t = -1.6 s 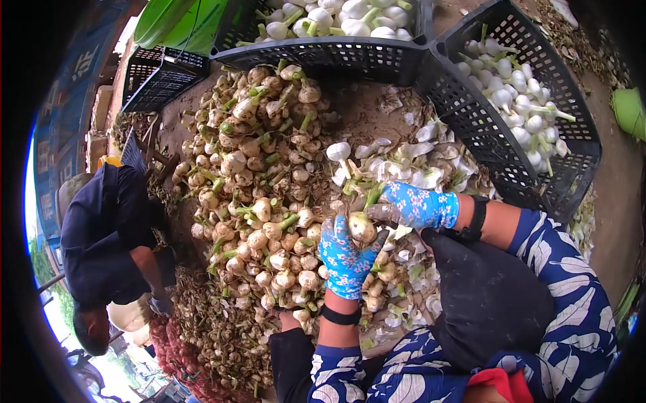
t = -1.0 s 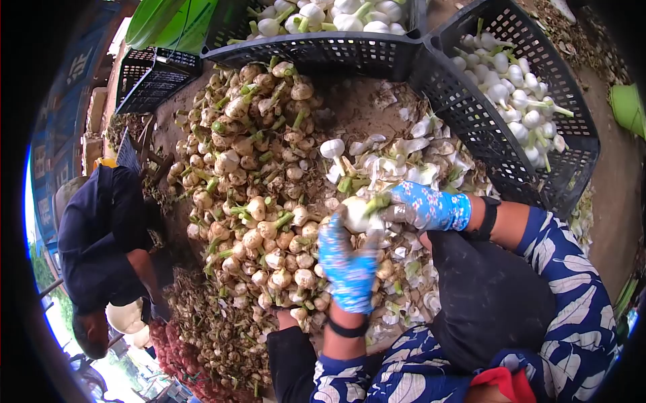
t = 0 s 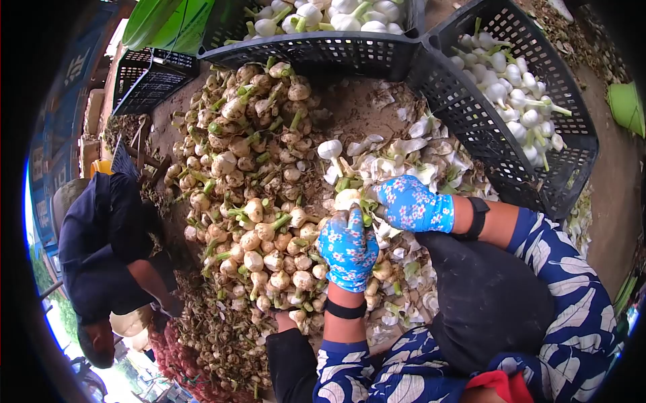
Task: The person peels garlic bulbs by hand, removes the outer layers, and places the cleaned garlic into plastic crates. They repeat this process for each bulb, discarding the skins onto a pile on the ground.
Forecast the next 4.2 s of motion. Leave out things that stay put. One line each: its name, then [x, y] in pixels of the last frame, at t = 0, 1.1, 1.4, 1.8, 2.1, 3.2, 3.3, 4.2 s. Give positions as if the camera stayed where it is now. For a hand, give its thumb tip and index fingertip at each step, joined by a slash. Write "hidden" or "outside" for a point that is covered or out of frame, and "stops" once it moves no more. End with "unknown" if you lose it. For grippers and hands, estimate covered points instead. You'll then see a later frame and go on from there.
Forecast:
garlic bulb with green stem: [348, 203] [362, 225] [316, 254] [319, 236] [296, 195] hidden hidden hidden
garlic bulb with green stem: hidden hidden hidden hidden hidden [332, 226] [340, 220] [348, 225]
left hand: [360, 225]/[358, 206] [360, 238]/[358, 226] [288, 262]/[300, 241] [297, 244]/[308, 222] [272, 223]/[276, 191] [357, 228]/[305, 202] [361, 227]/[313, 199] [324, 221]/[335, 205]
right hand: [383, 215]/[377, 201] [385, 218]/[377, 205] [429, 266]/[420, 259] [367, 263]/[358, 247] [407, 226]/[403, 212] [341, 210]/[328, 216] [348, 206]/[334, 210] [380, 216]/[371, 230]

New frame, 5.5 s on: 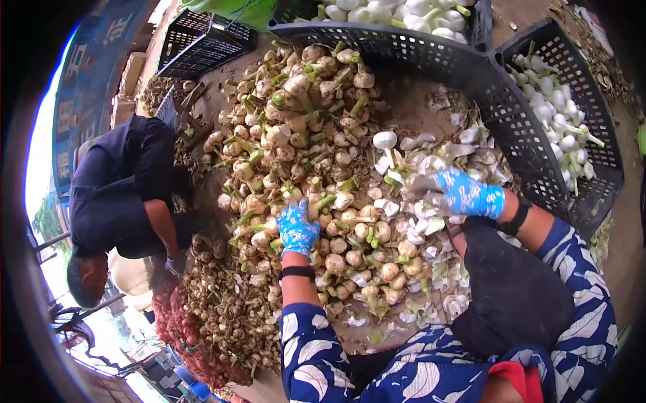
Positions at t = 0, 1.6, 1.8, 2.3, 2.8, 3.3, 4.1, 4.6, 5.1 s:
garlic bulb with short stem: [294, 200] [366, 211] [383, 200] hidden hidden hidden hidden hidden hidden
garlic bulb with green stem: hidden hidden hidden hidden hidden [363, 194] [395, 196] [392, 194] [399, 210]
left hand: [321, 223]/[307, 201] [340, 212]/[351, 204] [357, 202]/[368, 189] [413, 204]/[389, 177] [308, 198]/[305, 174] [362, 199]/[356, 186] [365, 186]/[402, 184] [408, 207]/[378, 184] [386, 198]/[392, 180]
right hand: [426, 202]/[411, 190] [470, 249]/[458, 248] [475, 193]/[472, 180] [398, 152]/[374, 138] [400, 122]/[380, 104] [387, 205]/[379, 180] [426, 192]/[412, 181] [417, 232]/[401, 223] [440, 187]/[430, 156]

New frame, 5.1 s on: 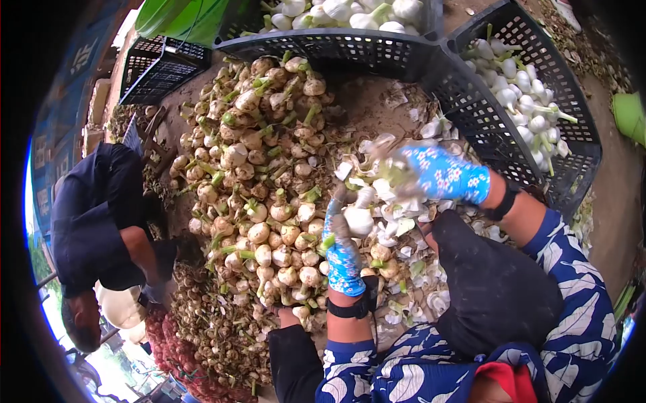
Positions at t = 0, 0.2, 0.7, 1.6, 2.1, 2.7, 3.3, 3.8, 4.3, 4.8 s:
garlic bulb with green stem: [356, 221] [360, 219] [359, 219] [289, 88] hidden hidden hidden hidden hidden hidden
garlic bulb with long stem: hidden hidden hidden [353, 205] [355, 195] [371, 200] [365, 200] [365, 198] [380, 207] [388, 217]
left hand: [339, 211]/[348, 189] [345, 206]/[334, 188] [337, 211]/[345, 178] [361, 225]/[352, 208] [365, 196]/[339, 182] [381, 212]/[356, 184] [352, 215]/[353, 187] [376, 202]/[351, 184] [374, 217]/[367, 186] [388, 225]/[374, 190]
right hand: [398, 190]/[384, 159] [379, 212]/[368, 194] [390, 195]/[373, 180] [410, 204]/[394, 183] [368, 213]/[349, 173] [396, 198]/[379, 190] [394, 199]/[386, 210] [386, 209]/[384, 186] [393, 191]/[391, 179] [408, 212]/[392, 194]

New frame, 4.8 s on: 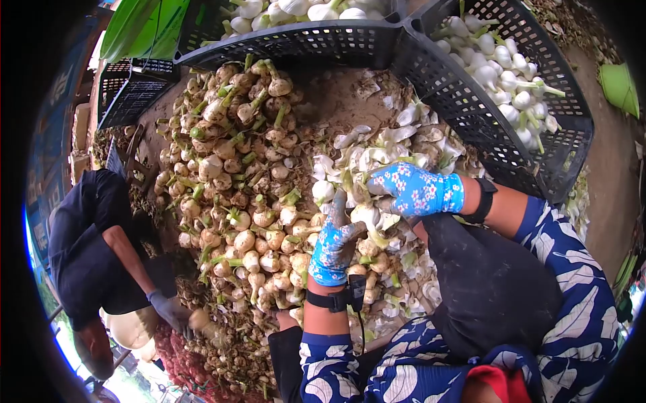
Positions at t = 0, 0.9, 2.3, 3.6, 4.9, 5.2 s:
garlic bulb with long stem: [364, 217] [569, 53] hidden hidden hidden hidden
large garlic bulb with green stem: hidden [306, 147] [349, 212] [310, 208] hidden hidden
garlic bulb with green stem: hidden hidden hidden hidden [278, 223] [340, 219]
left hand: [364, 227]/[349, 189] [554, 145]/[535, 22] [319, 200]/[328, 193] [275, 231]/[290, 214] [296, 218]/[265, 220] [355, 223]/[316, 211]
right hand: [385, 210]/[366, 192] [337, 157]/[311, 137] [367, 205]/[355, 204] [387, 200]/[377, 209] [338, 197]/[336, 189] [343, 208]/[347, 200]

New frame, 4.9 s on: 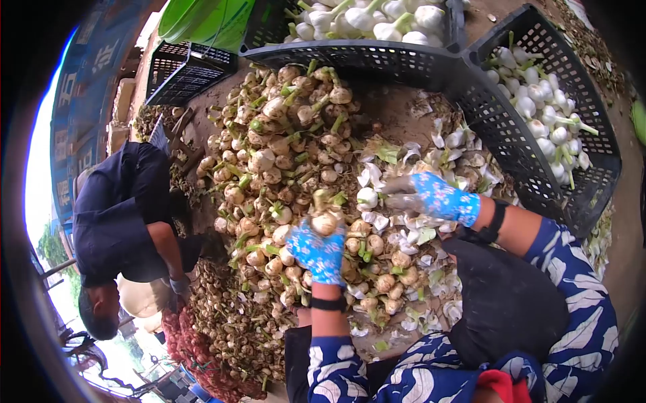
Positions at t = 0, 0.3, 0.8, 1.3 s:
garlic bulb with green stem: [324, 222] [386, 227] [381, 219] [410, 236]
left hand: [343, 220]/[312, 218] [399, 232]/[366, 215] [367, 224]/[367, 213] [398, 244]/[394, 238]
right hand: [390, 206]/[387, 198] [390, 217]/[393, 210] [411, 214]/[404, 218] [419, 187]/[418, 176]

